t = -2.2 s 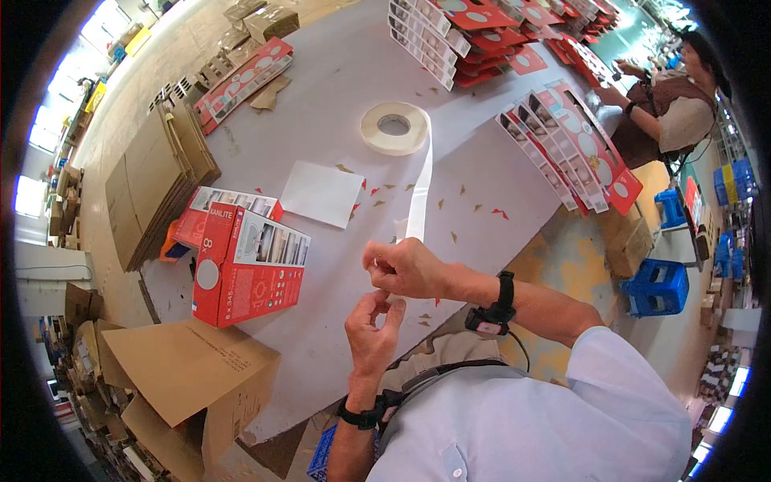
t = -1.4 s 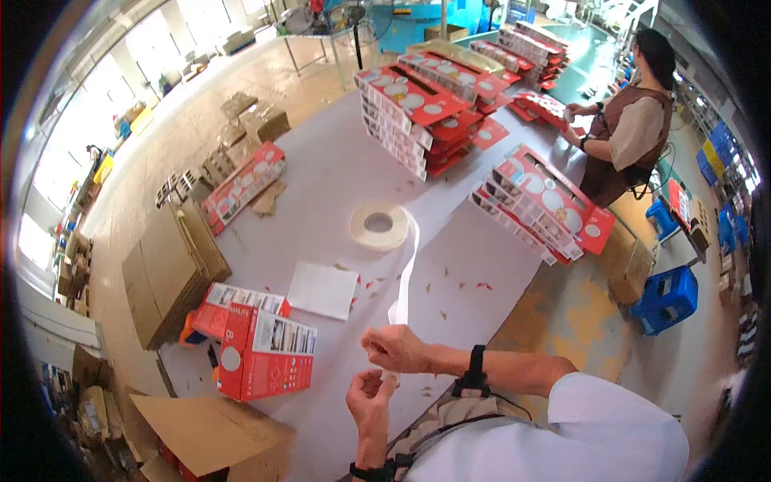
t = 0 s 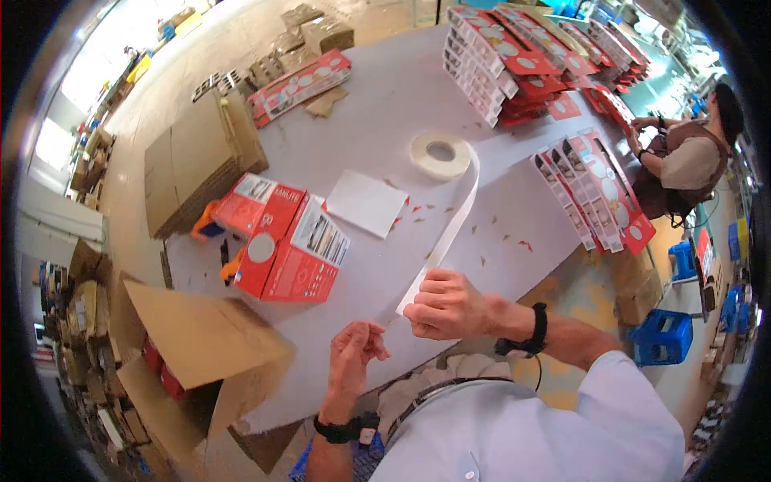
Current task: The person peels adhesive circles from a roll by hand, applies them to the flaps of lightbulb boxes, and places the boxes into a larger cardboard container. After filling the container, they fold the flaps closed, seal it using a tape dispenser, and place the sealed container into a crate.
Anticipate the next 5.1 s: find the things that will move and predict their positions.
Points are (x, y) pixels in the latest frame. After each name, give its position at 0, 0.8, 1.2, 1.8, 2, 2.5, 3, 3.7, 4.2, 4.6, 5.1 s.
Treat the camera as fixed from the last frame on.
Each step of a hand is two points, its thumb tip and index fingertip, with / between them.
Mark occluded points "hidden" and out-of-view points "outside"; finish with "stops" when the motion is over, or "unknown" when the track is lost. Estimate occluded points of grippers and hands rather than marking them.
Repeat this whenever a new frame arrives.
red lightbulb box: (293, 248) (293, 248) (293, 248) (309, 264) (324, 318) (338, 325) (337, 324) (336, 322) (336, 320) (346, 311) (341, 325)
clear adhesive circle: (388, 325) (357, 338) (371, 318) (405, 324) (356, 344) (338, 366) (338, 367) (338, 364) (339, 360) hidden hidden
left hand: (361, 324)/(381, 332) (345, 338)/(350, 339) (328, 324)/(309, 314) (301, 299)/(272, 276) (309, 359)/(287, 337) (331, 374)/(315, 365) (339, 374)/(319, 367) (338, 374)/(329, 362) (347, 375)/(329, 364) (341, 364)/(316, 353) (340, 366)/(297, 343)
right hand: (414, 317)/(419, 316) (366, 335)/(365, 341) (373, 318)/(376, 317) (409, 322)/(410, 322) (363, 341)/(360, 341) (346, 362)/(343, 360) (346, 365)/(343, 363) (346, 360)/(343, 362) (341, 357)/(349, 358) (373, 352)/(369, 332) (332, 359)/(308, 317)

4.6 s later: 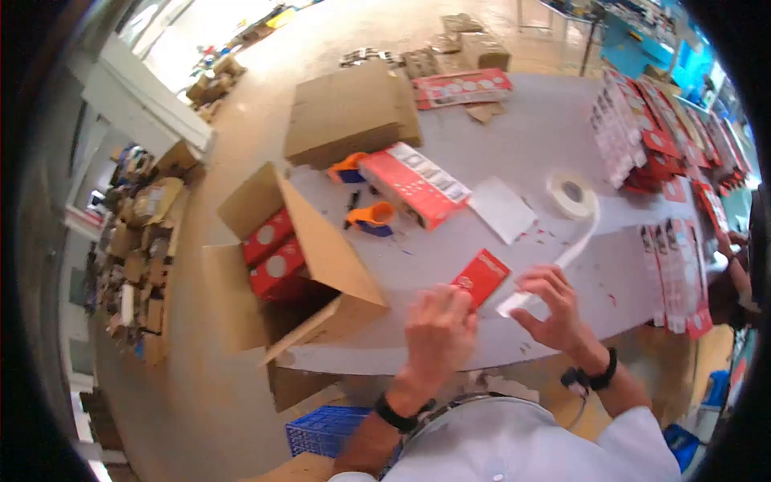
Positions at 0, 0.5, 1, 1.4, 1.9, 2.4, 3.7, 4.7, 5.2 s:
red lightbulb box: (477, 282) (471, 293) (458, 289) (531, 93) (257, 286) (225, 286) (286, 294) stops
red lightbulb box: (414, 184) (414, 184) (414, 184) (414, 184) (414, 184) (414, 184) (414, 184) (425, 249) (445, 239)
left hand: (473, 316)/(462, 297) (473, 318)/(458, 279) (418, 360)/(401, 343) (237, 354)/(221, 340) (243, 346)/(232, 340) (237, 345)/(231, 341) (379, 366)/(380, 360) (423, 284)/(398, 259) (436, 278)/(421, 256)
right hand: (511, 311)/(521, 290) (469, 309)/(465, 266) (488, 292)/(474, 259) (646, 204)/(685, 174) (234, 301)/(229, 192) (227, 286)/(205, 248) (455, 210)/(454, 228) (500, 306)/(498, 294) (536, 329)/(534, 331)

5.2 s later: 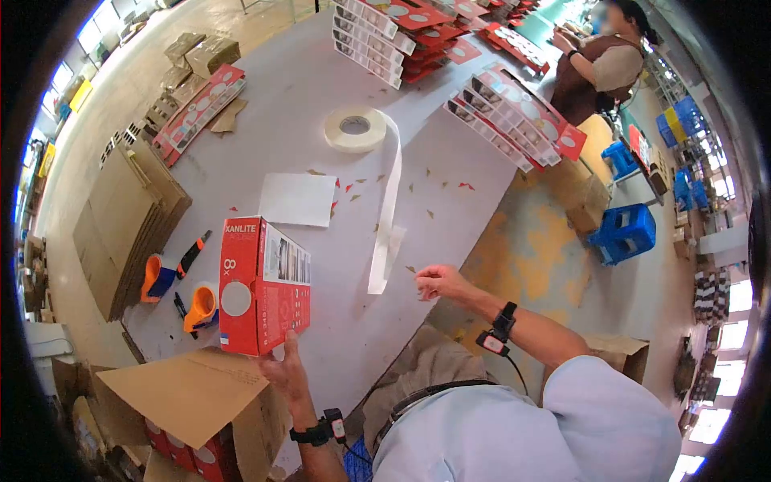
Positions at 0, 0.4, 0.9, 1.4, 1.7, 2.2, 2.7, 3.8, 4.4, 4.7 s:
roll of adhesive circles: (355, 129) (354, 128) (361, 122) (359, 120) (352, 133) (371, 122) (376, 118) (381, 122) stops
left hand: (287, 332)/(258, 324) (349, 346)/(326, 336) (417, 282)/(410, 276) (411, 296)/(403, 294) (399, 310)/(389, 305) (391, 304)/(384, 304) (392, 301)/(393, 301) (398, 305)/(399, 307) (403, 305)/(400, 303) (404, 309)/(400, 306)
right hand: (417, 280)/(416, 281) (380, 267)/(387, 272) (419, 251)/(418, 257) (386, 148)/(377, 125) (374, 148)/(360, 137) (353, 136)/(358, 122) (401, 280)/(403, 292) (405, 287)/(406, 298) (420, 292)/(418, 287) (419, 300)/(420, 297)

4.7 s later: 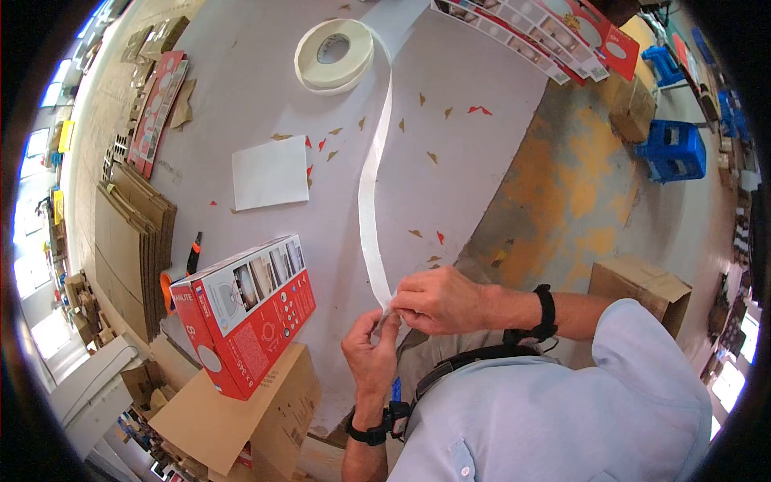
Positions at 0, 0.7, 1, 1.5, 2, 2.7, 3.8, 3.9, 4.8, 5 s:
left hand: (392, 317)/(389, 310) (403, 334)/(393, 331) (401, 336)/(399, 329) (384, 332)/(386, 324) (390, 332)/(386, 326) (394, 343)/(394, 335) (379, 335)/(382, 329) stops
right hand: (404, 315)/(406, 309) (411, 325)/(413, 322) (407, 325)/(409, 321) (408, 314)/(406, 311) (404, 326)/(400, 322) (407, 333)/(408, 332) (389, 305)/(396, 315) (388, 306)/(396, 317) (396, 303)/(397, 321) (399, 300)/(398, 320)

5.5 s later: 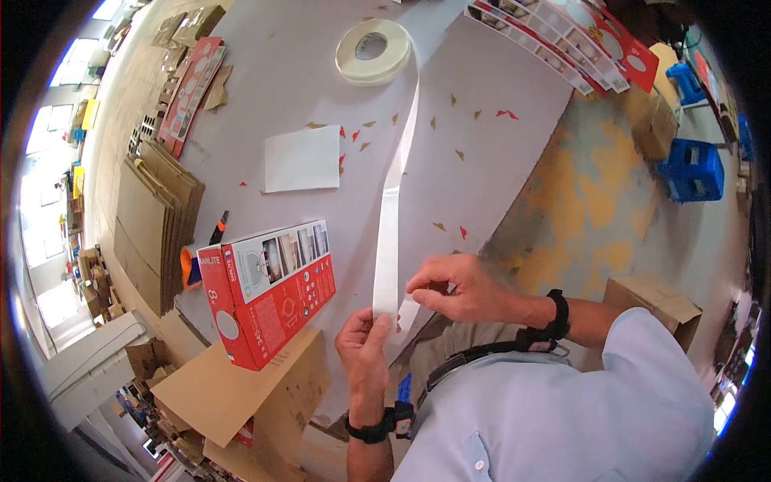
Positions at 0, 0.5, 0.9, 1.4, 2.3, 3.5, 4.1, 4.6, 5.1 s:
left hand: (384, 317)/(383, 309) (392, 313)/(389, 302) (398, 324)/(395, 317) (403, 329)/(398, 317) (393, 323)/(388, 308) (398, 302)/(377, 272) (396, 301)/(368, 271) (376, 298)/(381, 294) (382, 304)/(385, 312)
right hand: (417, 296)/(414, 293) (404, 310)/(409, 305) (410, 314)/(408, 310) (412, 313)/(413, 310) (363, 262)/(359, 261) (365, 265)/(362, 257) (361, 264)/(361, 257) (364, 249)/(358, 245) (356, 260)/(351, 253)

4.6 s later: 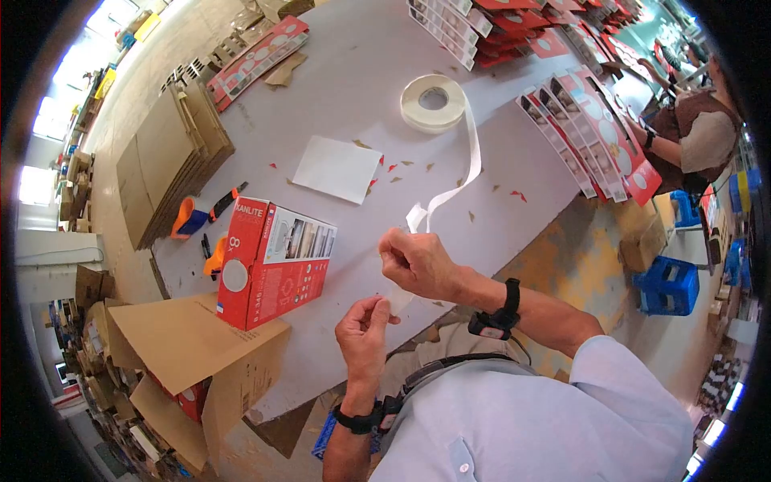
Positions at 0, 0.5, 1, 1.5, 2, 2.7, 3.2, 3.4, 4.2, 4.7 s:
red lightbulb box: (275, 263) (275, 263) (275, 263) (275, 263) (275, 263) (275, 263) (280, 297) (282, 304) stops
clear adhesive circle: hidden hidden hidden (362, 345) (339, 341) (339, 331) (300, 344) (285, 358) (278, 349) (278, 348)
left hand: (383, 301)/(385, 300) (385, 308)/(385, 316) (366, 306)/(372, 314) (339, 334)/(367, 346) (328, 345)/(334, 347) (269, 311)/(226, 299) (275, 351)/(247, 331) (278, 357)/(253, 342) (276, 359)/(254, 357) (279, 360)/(264, 350)
right hand: (390, 257)/(389, 251) (380, 263)/(381, 255) (382, 267)/(380, 264) (381, 352)/(387, 350) (351, 343)/(351, 340) (341, 332)/(346, 327) (306, 344)/(306, 343) (292, 354)/(289, 354) (281, 346)/(281, 345) (283, 345)/(283, 344)

